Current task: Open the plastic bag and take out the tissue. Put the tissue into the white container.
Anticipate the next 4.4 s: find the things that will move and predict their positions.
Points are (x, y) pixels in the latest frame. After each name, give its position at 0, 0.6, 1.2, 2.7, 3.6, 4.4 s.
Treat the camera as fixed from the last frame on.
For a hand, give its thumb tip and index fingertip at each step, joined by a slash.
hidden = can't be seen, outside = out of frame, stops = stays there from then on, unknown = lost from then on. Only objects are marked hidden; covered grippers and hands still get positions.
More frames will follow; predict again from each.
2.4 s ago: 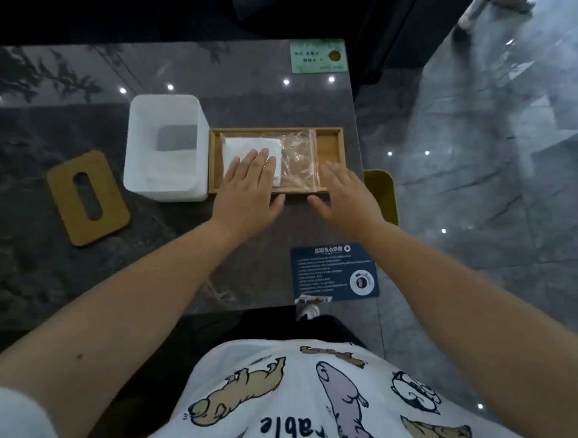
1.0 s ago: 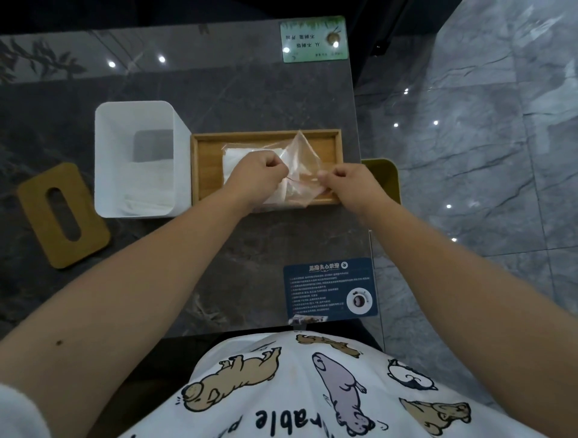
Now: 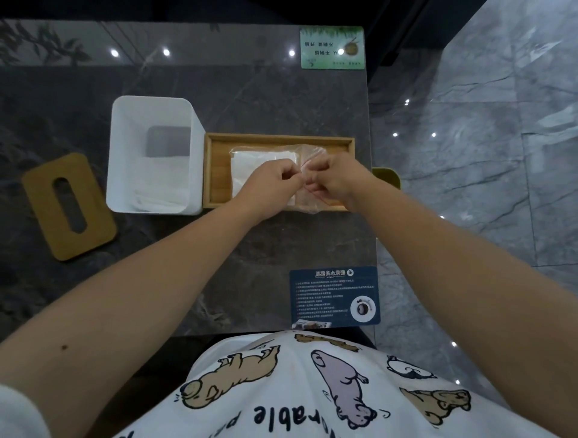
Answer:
white folded tissue stack: (257, 172) (257, 172) (266, 178) (384, 155) (214, 213) (103, 162)
left hand: (303, 174)/(305, 184) (263, 209)/(254, 182) (269, 212)/(255, 181) (268, 195)/(255, 167) (199, 196)/(206, 185) (101, 148)/(110, 166)
right hand: (310, 178)/(303, 169) (307, 175)/(305, 175) (294, 179)/(295, 175) (394, 141)/(396, 131) (205, 127)/(205, 127) (149, 150)/(150, 145)

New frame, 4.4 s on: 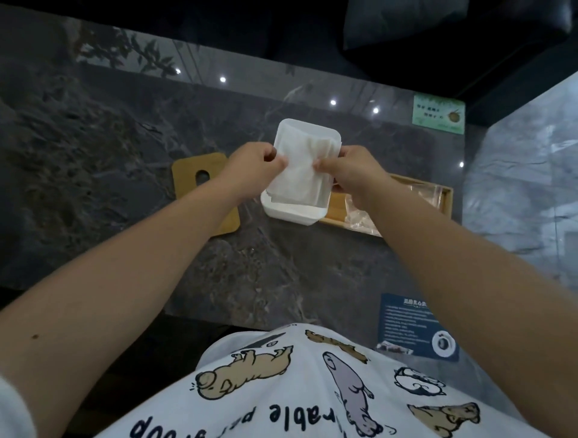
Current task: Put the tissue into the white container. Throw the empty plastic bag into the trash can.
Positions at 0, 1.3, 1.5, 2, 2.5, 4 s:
clear plastic zip bag: (397, 208) (397, 208) (397, 208) (397, 208) (397, 208) (433, 221)
white folded tissue stack: (299, 167) (298, 187) (297, 189) (305, 188) stops
left hand: (284, 156)/(275, 170) (286, 186)/(280, 170) (286, 187)/(276, 181) (294, 185)/(289, 159) (357, 218)/(357, 189) (385, 235)/(374, 203)
right hand: (315, 165)/(316, 161) (312, 197)/(317, 186) (316, 198)/(320, 194) (323, 185)/(333, 158) (385, 214)/(400, 187) (434, 210)/(434, 209)

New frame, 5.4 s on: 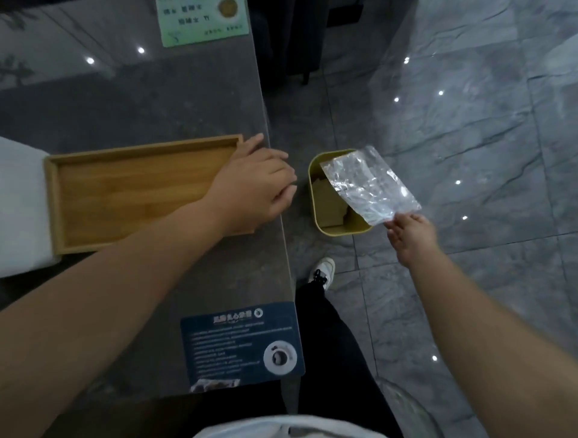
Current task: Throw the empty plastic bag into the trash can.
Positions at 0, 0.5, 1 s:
clear plastic zip bag: (370, 185) (344, 178) (327, 173)

